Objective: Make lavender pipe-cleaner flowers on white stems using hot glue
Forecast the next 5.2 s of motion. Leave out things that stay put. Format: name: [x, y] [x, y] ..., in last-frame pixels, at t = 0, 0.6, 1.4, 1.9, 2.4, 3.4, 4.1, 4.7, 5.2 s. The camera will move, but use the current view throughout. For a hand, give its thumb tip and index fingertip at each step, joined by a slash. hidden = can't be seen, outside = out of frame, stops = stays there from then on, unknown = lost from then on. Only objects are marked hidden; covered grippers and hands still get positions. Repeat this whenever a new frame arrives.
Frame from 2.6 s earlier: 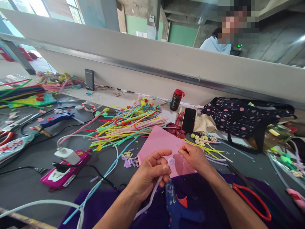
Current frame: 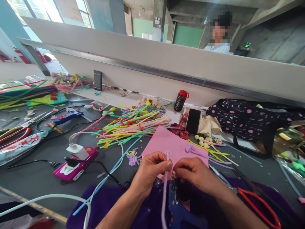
lavender pipe-cleaner flower with stem: [167, 162] [178, 169] [179, 169] [179, 168] [179, 167] [178, 165] [179, 165] [179, 164] [170, 160]
left hand: [173, 163]/[169, 166] [181, 175]/[175, 176] [181, 173]/[176, 176] [181, 172]/[175, 175] [181, 172]/[176, 174] [179, 168]/[175, 172] [172, 168]/[174, 168] [175, 168]/[175, 172] [173, 161]/[172, 166]
right hand: [175, 173]/[174, 177] [181, 174]/[177, 162] [179, 173]/[178, 168] [183, 174]/[176, 154] [181, 172]/[175, 162] [185, 168]/[177, 153] [179, 172]/[177, 160] [180, 169]/[178, 159] [170, 172]/[167, 174]

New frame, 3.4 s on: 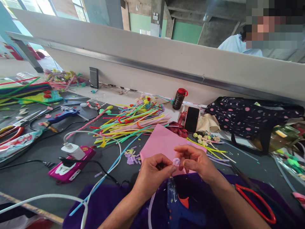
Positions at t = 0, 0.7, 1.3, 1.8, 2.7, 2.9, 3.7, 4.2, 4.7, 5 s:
lavender pipe-cleaner flower with stem: [176, 163] [177, 163] [177, 163] [168, 159] [170, 166] [170, 167] [168, 163] [175, 165] stops
left hand: [177, 167]/[173, 170] [170, 166]/[173, 167] [173, 167]/[173, 170] [171, 160]/[170, 165] [169, 161]/[172, 150] [170, 162]/[171, 151] [174, 163]/[174, 165] [178, 171]/[176, 175] stops
right hand: [183, 166]/[175, 152] [178, 171]/[175, 159] [178, 167]/[176, 157] [168, 171]/[166, 173] [169, 179]/[172, 184] [170, 182]/[170, 187] [171, 174]/[173, 179] [178, 170]/[173, 159] [176, 172]/[171, 166] [176, 169]/[171, 166]

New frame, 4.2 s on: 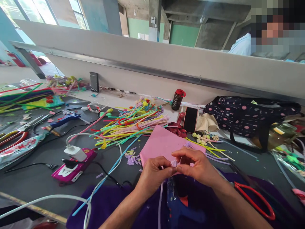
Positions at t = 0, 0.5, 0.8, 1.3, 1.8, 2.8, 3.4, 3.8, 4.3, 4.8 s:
lavender pipe-cleaner flower with stem: [173, 164] [174, 165] [174, 164] [156, 156] [167, 156] [164, 152] [167, 153] [165, 156] [166, 156] [168, 157]
left hand: [176, 170]/[175, 173] [177, 170]/[174, 174] [177, 169]/[174, 175] [161, 154]/[162, 160] [168, 160]/[169, 161] [166, 157]/[161, 159] [166, 158]/[163, 160] [168, 158]/[163, 162] [169, 157]/[165, 160] [170, 159]/[168, 162]
right hand: [176, 169]/[171, 158] [174, 170]/[170, 164] [174, 168]/[170, 165] [180, 155]/[177, 151] [177, 163]/[172, 163] [167, 165]/[165, 166] [174, 156]/[173, 156] [179, 156]/[180, 157] [176, 155]/[175, 154] [173, 157]/[173, 158]

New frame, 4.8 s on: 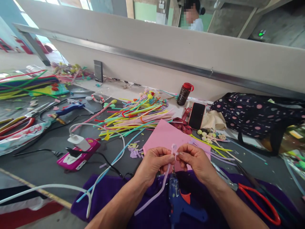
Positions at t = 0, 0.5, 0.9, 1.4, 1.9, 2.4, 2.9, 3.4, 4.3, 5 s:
lavender pipe-cleaner flower with stem: [173, 153] [173, 154] [175, 156] [173, 155] [169, 152] [166, 151] [166, 149] stops
blue hot glue gun with red trigger: [180, 204] [180, 204] [180, 204] [180, 204] [177, 200] [202, 205] [199, 192] [196, 178] [195, 175] [192, 180]
left hand: [175, 156]/[172, 158] [176, 156]/[173, 160] [178, 158]/[174, 161] [176, 157]/[173, 161] [174, 154]/[169, 158] [170, 152]/[166, 157] stops
right hand: [178, 154]/[178, 156] [176, 157]/[177, 161] [176, 157]/[178, 163] [177, 156]/[177, 160] [190, 205]/[186, 193] [207, 219]/[198, 206] unknown

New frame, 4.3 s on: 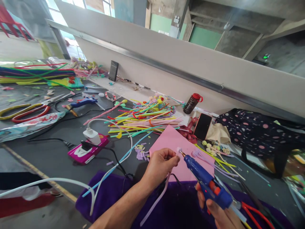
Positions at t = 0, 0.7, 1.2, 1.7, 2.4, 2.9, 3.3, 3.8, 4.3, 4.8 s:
lavender pipe-cleaner flower with stem: [178, 154] [178, 153] [178, 153] [173, 149] [185, 165] [191, 171] [189, 168] [190, 171] [190, 169] [189, 167]
blue hot glue gun with red trigger: [207, 184] [208, 188] [209, 188] [206, 185] [185, 160] stops
left hand: [179, 157]/[177, 161] [179, 157]/[176, 161] [180, 157]/[176, 161] [176, 151]/[172, 154] [189, 170]/[184, 173] [193, 177]/[189, 180] [192, 170]/[188, 176] [193, 175]/[189, 179] [194, 171]/[189, 177] [192, 170]/[189, 177]
right hand: [208, 199]/[199, 188] [203, 208]/[196, 193] [204, 207]/[196, 193] [200, 190]/[200, 177] [196, 175]/[193, 172] [195, 181]/[194, 180] [197, 177]/[196, 178] [195, 180]/[194, 181] [194, 175]/[193, 177] [195, 173]/[192, 175]

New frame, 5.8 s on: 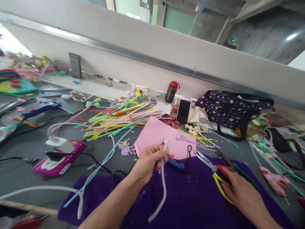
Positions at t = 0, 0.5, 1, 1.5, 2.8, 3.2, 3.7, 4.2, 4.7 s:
lavender pipe-cleaner flower with stem: [164, 148] [161, 146] [154, 143] [156, 145] [166, 155] [166, 155] [166, 155] [153, 143] [151, 142]
scissors with red and yellow handles: [217, 170] [207, 178] [175, 166] [176, 165] [202, 183] [202, 182] [203, 182] [179, 168] [175, 170]
left hand: [169, 150]/[165, 157] [164, 148]/[161, 155] [157, 145]/[156, 150] [159, 146]/[157, 151] [168, 160]/[162, 162] [169, 159]/[162, 162] [168, 159]/[162, 162] [158, 145]/[156, 150] [155, 144]/[155, 151]
right hand: [224, 183]/[221, 170] [206, 185]/[205, 165] [175, 176]/[175, 157] [175, 174]/[175, 155] [205, 199]/[189, 181] [206, 201]/[191, 175] [205, 200]/[190, 177] [178, 178]/[178, 159] [174, 179]/[173, 159]

